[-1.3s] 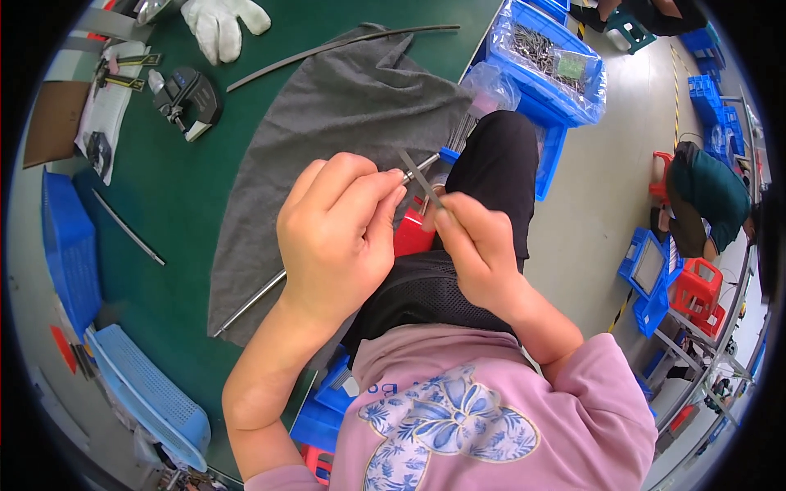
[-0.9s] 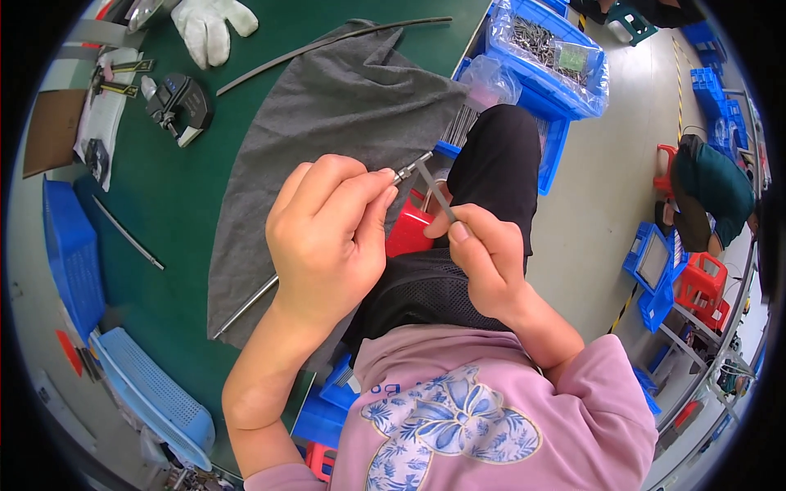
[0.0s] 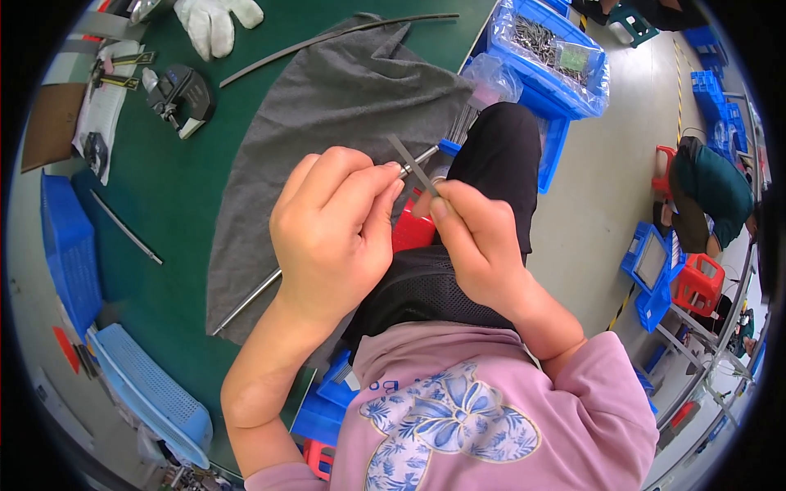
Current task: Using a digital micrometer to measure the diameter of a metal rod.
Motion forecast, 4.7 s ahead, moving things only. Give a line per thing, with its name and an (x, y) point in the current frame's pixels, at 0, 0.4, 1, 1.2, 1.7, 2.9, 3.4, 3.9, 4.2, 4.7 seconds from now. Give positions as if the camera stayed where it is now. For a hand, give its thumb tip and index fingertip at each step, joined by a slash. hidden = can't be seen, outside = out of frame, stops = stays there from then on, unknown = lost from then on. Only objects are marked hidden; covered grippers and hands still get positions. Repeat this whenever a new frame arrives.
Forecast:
flat gray hand file: (418, 171) (433, 192) (418, 171) (409, 163) (433, 192) (432, 185) (406, 153) (432, 184) (429, 182) (401, 150)
right hand: (441, 211)/(432, 218) (444, 215)/(434, 221) (434, 208)/(426, 208) (435, 205)/(430, 211) (443, 220)/(440, 224) (445, 216)/(442, 216) (436, 204)/(439, 207) (453, 213)/(445, 213) (443, 219)/(443, 216) (425, 208)/(428, 201)

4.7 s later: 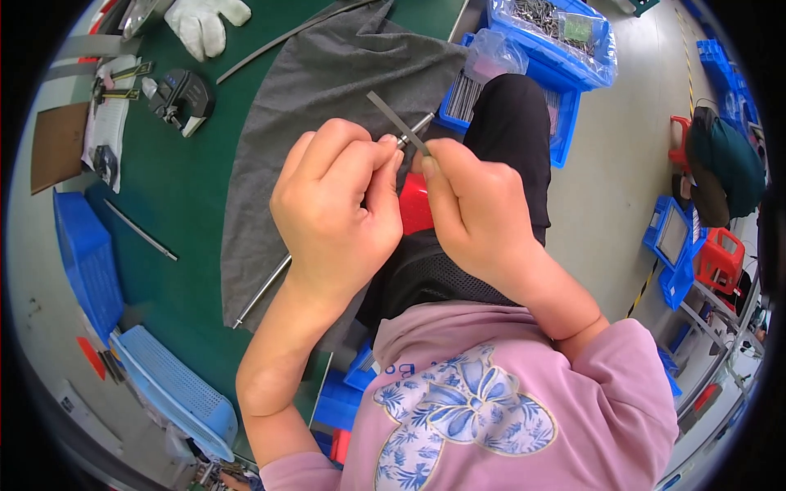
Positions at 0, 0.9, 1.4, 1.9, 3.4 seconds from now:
long silver metal rod: (332, 214) (331, 211) (333, 212) (332, 210) (380, 186)
flat gray hand file: (403, 128) (399, 126) (445, 171) (444, 155) hidden
left hand: (390, 155)/(386, 158) (386, 157)/(381, 160) (388, 159)/(384, 157) (386, 157)/(386, 150) (479, 132)/(467, 125)
right hand: (433, 184)/(435, 177) (420, 173)/(421, 164) (449, 196)/(443, 194) (468, 202)/(449, 153) (532, 138)/(510, 106)

